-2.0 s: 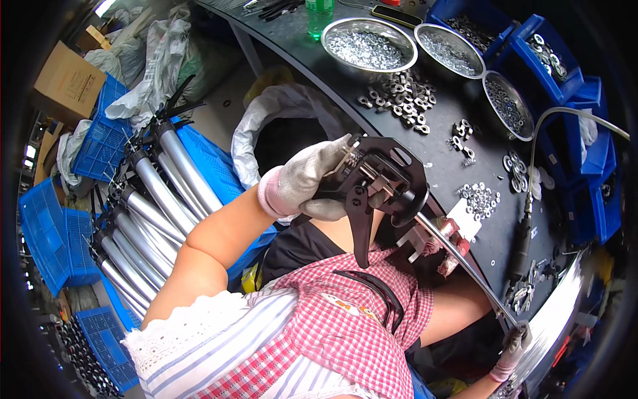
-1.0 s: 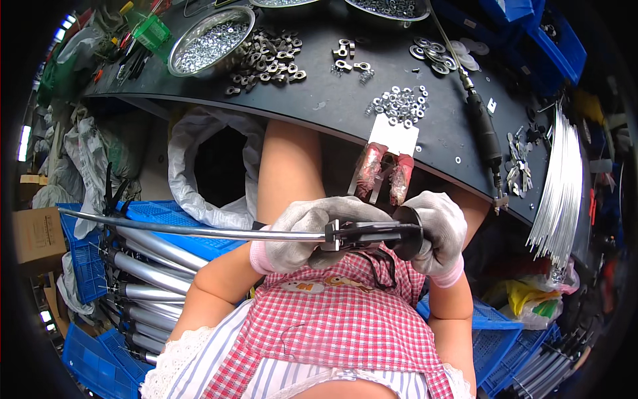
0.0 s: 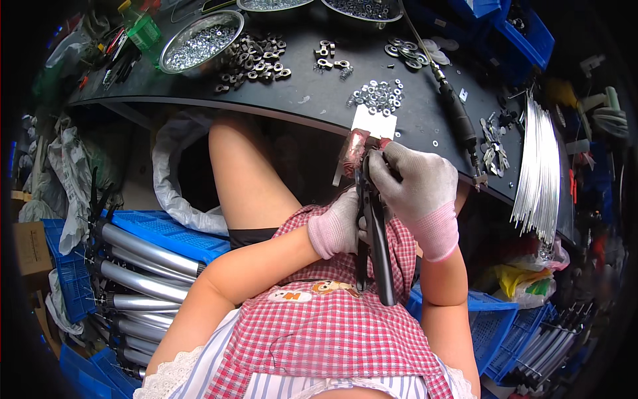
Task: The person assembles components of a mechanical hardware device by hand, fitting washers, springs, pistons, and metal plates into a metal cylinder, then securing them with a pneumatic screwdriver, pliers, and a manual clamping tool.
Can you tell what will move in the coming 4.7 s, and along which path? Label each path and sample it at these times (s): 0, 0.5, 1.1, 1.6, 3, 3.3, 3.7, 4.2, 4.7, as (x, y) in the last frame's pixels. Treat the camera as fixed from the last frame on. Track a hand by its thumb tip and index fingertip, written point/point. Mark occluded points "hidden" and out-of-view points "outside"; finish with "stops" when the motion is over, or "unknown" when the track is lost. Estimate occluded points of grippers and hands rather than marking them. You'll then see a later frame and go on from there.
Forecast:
black caulking gun handle assembly: (374, 217) (349, 189) (344, 193) (356, 173) stops
left hand: (373, 180)/(375, 200) (344, 174)/(362, 188) (301, 200)/(324, 216) (270, 122)/(279, 126) outside outside outside outside outside
right hand: (377, 159)/(392, 169) (436, 179)/(438, 186) (372, 230)/(372, 221) (405, 235)/(405, 227) (340, 237)/(338, 238) unknown

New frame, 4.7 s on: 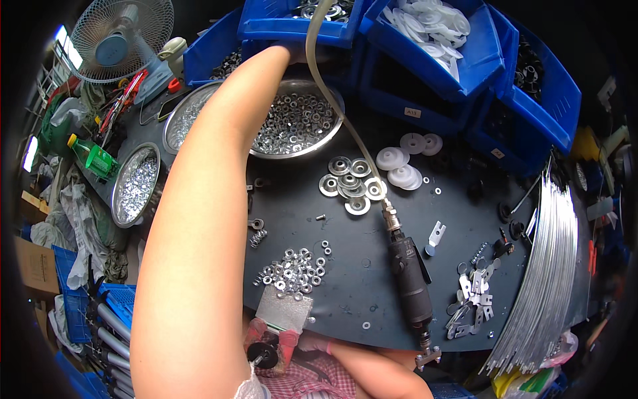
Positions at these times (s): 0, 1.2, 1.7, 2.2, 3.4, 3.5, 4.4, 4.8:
handful of coil springs: hidden hidden hidden hidden (308, 61) (302, 59) (246, 162) (260, 169)
left hand: (332, 31)/(330, 24) (338, 41)/(340, 39) (342, 43)/(345, 44) (323, 33)/(330, 37) (327, 48)/(328, 48) (318, 44)/(322, 48) (239, 185)/(255, 163) (252, 188)/(275, 178)

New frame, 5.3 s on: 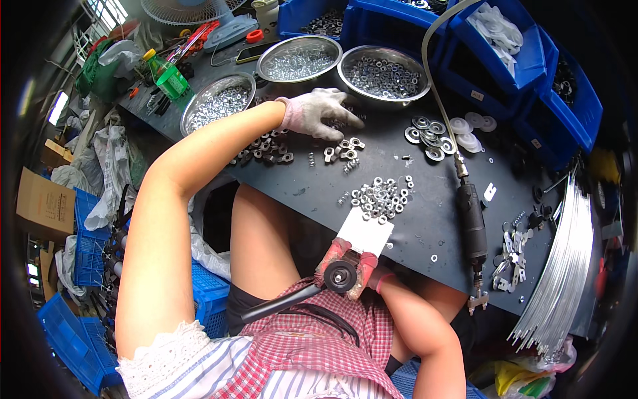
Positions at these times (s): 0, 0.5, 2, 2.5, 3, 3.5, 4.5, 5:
handful of coil springs: (346, 116) (329, 117) stops
single coil spring: hidden hidden hidden (314, 240) (347, 283) (355, 283) hidden hidden
black ribbed end cap: hidden hidden (365, 350) (329, 338) (369, 326) (373, 325) (445, 197) (461, 151)
left hand: (336, 138)/(358, 124) (308, 132)/(319, 127) (306, 90)/(311, 105) (297, 236)/(308, 229) (343, 282)/(342, 274) (354, 293)/(351, 243) (358, 287)/(358, 278) (360, 294)/(358, 265)
right hand: (341, 275)/(347, 267) (341, 274)/(348, 265) (362, 327)/(369, 323) (325, 317)/(330, 311) (358, 293)/(371, 277) (364, 288)/(375, 279) (446, 106)/(444, 97) (452, 135)/(448, 125)

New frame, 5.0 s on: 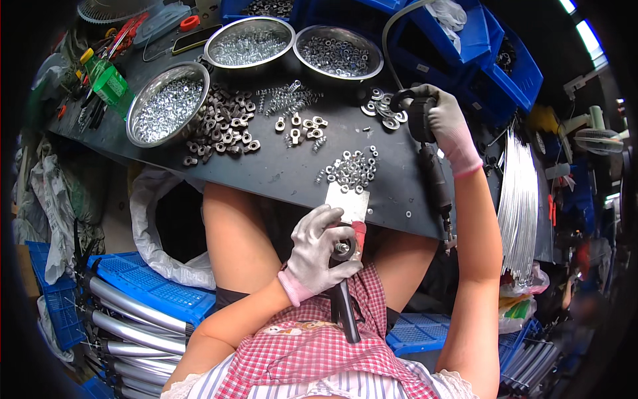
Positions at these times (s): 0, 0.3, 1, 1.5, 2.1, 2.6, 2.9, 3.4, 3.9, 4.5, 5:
black ribbed end cap: (422, 119) (376, 249) (357, 248) (348, 236) (343, 248) stops
black ring washer: (402, 101) (355, 237) (350, 239) (346, 239) (342, 246) (342, 246) hidden hidden hidden hidden hidden
black round retaining nut with holes: hidden hidden hidden hidden hidden (410, 183) (349, 244) (352, 249) (350, 244) stops
left hand: (355, 260)/(350, 234) (355, 257)/(345, 202) (354, 263)/(343, 215) (353, 297)/(332, 197) (347, 266)/(346, 222) (357, 263)/(350, 215) (362, 263)/(354, 212) (359, 266)/(355, 216) (359, 263)/(354, 214) (314, 249)/(302, 221) (321, 244)/(321, 235)
right hand: (413, 105)/(408, 97) (372, 237)/(369, 222) (356, 231)/(358, 205) (355, 270)/(349, 245) (480, 163)/(478, 153) (415, 182)/(410, 169) (376, 255)/(357, 241) (376, 270)/(361, 240) (382, 260)/(358, 241) (384, 265)/(384, 236) (322, 264)/(330, 276)

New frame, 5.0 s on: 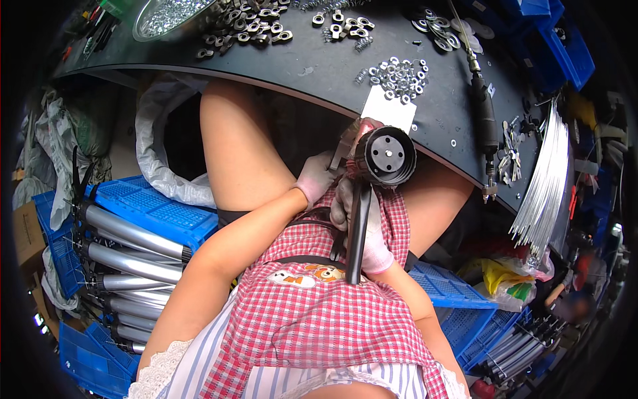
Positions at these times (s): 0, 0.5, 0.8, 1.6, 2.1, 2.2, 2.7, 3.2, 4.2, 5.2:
black pneumatic screwdriver: (483, 116) (483, 116) (483, 116) (483, 116) (483, 116) (483, 116) (483, 116) (507, 130) (519, 205) (507, 137)
left hand: (343, 168)/(343, 158) (338, 165)/(340, 162) (336, 165)/(340, 159) (337, 161)/(338, 151) (338, 168)/(340, 156) (335, 168)/(339, 153) (383, 217)/(357, 114) (409, 199)/(392, 123) (402, 202)/(396, 120) (408, 190)/(388, 115)
right hand: (346, 186)/(353, 202) (342, 182)/(342, 189) (345, 178)/(341, 184) (342, 177)/(335, 182) (338, 216)/(345, 187) (390, 202)/(393, 180) (393, 189)/(386, 174) (512, 103)/(505, 108) (568, 233)/(557, 151) (483, 106)/(508, 73)

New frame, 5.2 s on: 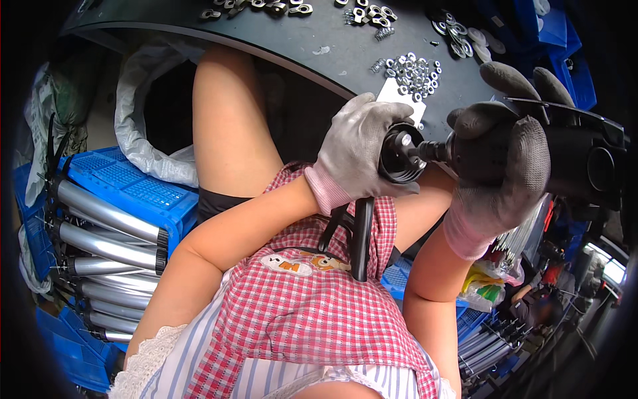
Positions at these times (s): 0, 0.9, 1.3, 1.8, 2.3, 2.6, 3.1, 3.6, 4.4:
black pneumatic screwdriver: (528, 160) (530, 172) (534, 169) (498, 111) (483, 122) stops
small metal nut: hidden hidden hidden hidden hidden hidden hidden (425, 136) (406, 160)
left hand: (409, 188)/(405, 111) (408, 188)/(408, 127) (409, 186)/(409, 126) (398, 189)/(397, 120) (338, 159)/(343, 151) (340, 153)/(339, 152) (316, 140)/(312, 128) (408, 189)/(413, 127) (404, 184)/(413, 124)
right hand: (514, 128)/(535, 101) (528, 169)/(527, 105) (522, 146)/(518, 108) (485, 100)/(506, 106) (340, 205)/(344, 177) (344, 170)/(339, 189) (401, 190)/(398, 180) (429, 134)/(435, 120) (413, 170)/(419, 154)

